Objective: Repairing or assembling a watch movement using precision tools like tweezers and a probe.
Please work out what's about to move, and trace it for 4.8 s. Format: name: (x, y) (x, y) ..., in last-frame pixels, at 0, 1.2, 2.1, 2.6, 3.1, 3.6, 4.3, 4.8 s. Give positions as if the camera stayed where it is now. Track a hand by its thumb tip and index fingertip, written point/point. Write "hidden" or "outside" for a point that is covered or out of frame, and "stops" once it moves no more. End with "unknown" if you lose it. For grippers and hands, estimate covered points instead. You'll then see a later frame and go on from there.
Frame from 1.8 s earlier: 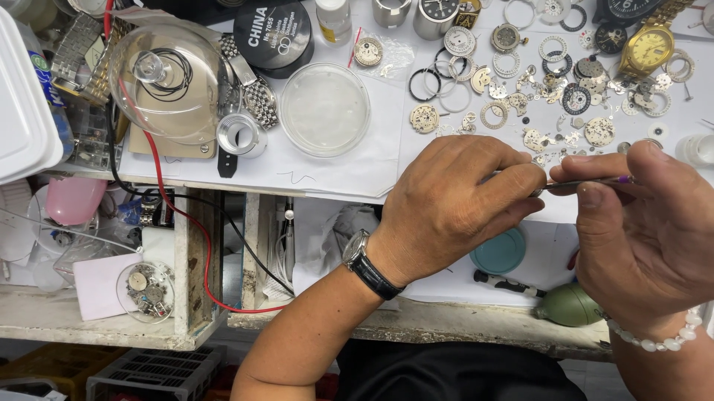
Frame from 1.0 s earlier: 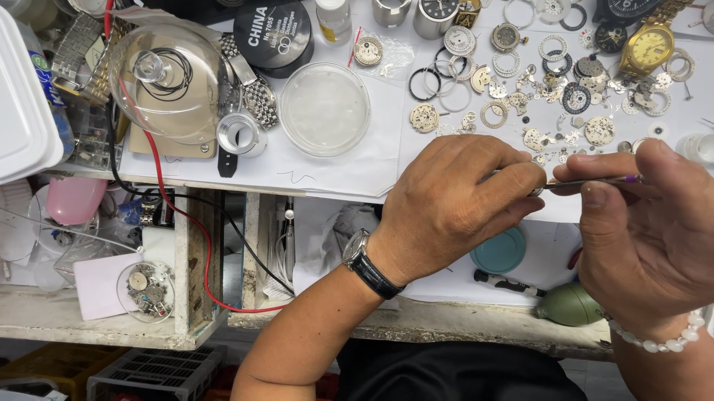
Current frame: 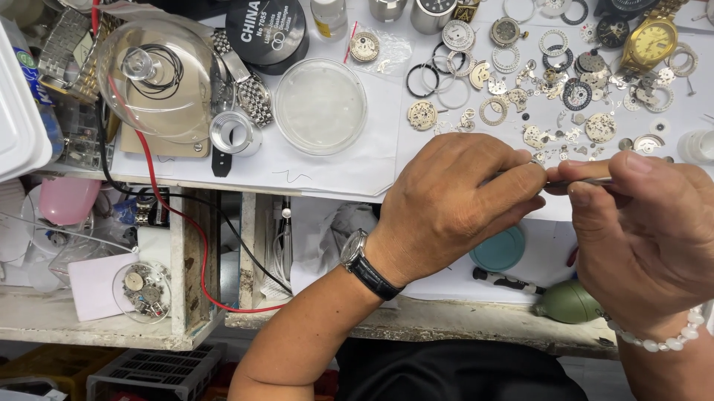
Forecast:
precision screwdriver with purple band: (588, 182) (599, 179) (586, 175) (691, 178) (659, 184) (607, 174) (599, 173) (591, 170)
watch movement in round metal holder: hidden (526, 186) (523, 187) (533, 183) (547, 186) (533, 185) (529, 186) (527, 186)
left hand: (542, 177)/(531, 177) (548, 187)/(532, 173) (545, 187)/(526, 173) (547, 196)/(540, 160) (555, 207)/(556, 138) (547, 197)/(546, 142) (545, 194)/(543, 146) (541, 193)/(542, 148)
right hand: (585, 183)/(626, 166) (608, 183)/(676, 148) (586, 178)/(629, 154) outside/(697, 152) (638, 185)/outside (592, 179)/(678, 142) (594, 174)/(661, 141) (592, 176)/(646, 136)

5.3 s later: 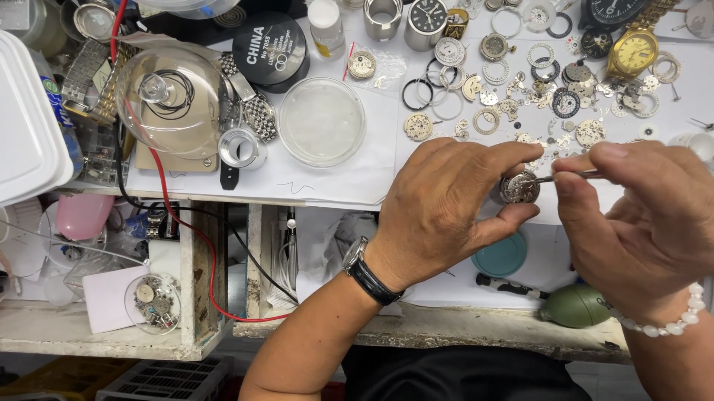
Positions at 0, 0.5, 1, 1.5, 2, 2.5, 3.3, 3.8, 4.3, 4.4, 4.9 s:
steel tweezers: outside outside outside outside outside outside outside outside (675, 220) (646, 218) (631, 218)
left hand: (536, 192)/(530, 153) (537, 196)/(531, 153) (538, 196)/(531, 150) (541, 200)/(533, 152) (543, 204)/(536, 147) (530, 203)/(547, 134) (554, 214)/(546, 123) (552, 220)/(542, 119) (536, 209)/(539, 119) (543, 217)/(537, 117) (536, 206)/(531, 118)
right hand: (566, 166)/(605, 153) (563, 164)/(606, 151) (593, 163)/(609, 145) (563, 160)/(601, 156) outside/(676, 173) (675, 187)/(650, 166) outside unknown

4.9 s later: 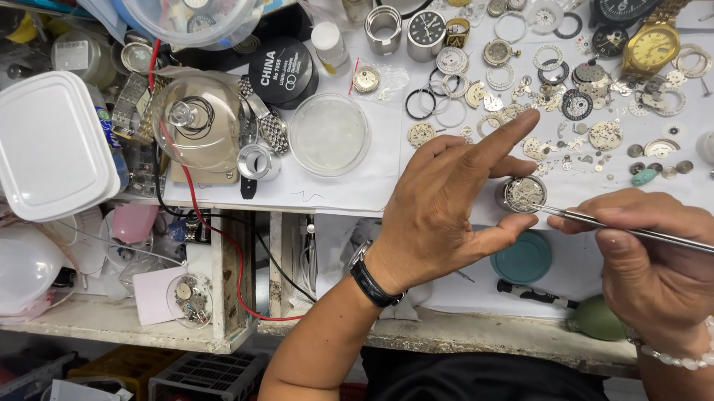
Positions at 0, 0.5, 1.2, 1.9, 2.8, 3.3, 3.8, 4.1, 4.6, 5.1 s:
steel tweezers: (625, 228) (625, 228) (620, 227) (615, 233) (614, 231) (613, 232) (609, 234) (608, 236) (612, 233) (615, 237)
right hand: (607, 231)/(605, 213) (603, 232)/(596, 218) (601, 237)/(598, 220) (596, 239)/(592, 225) (592, 234)/(590, 222) (593, 242)/(590, 225) (590, 240)/(592, 231) (592, 241)/(590, 234) (599, 240)/(600, 228) (597, 239)/(596, 225)

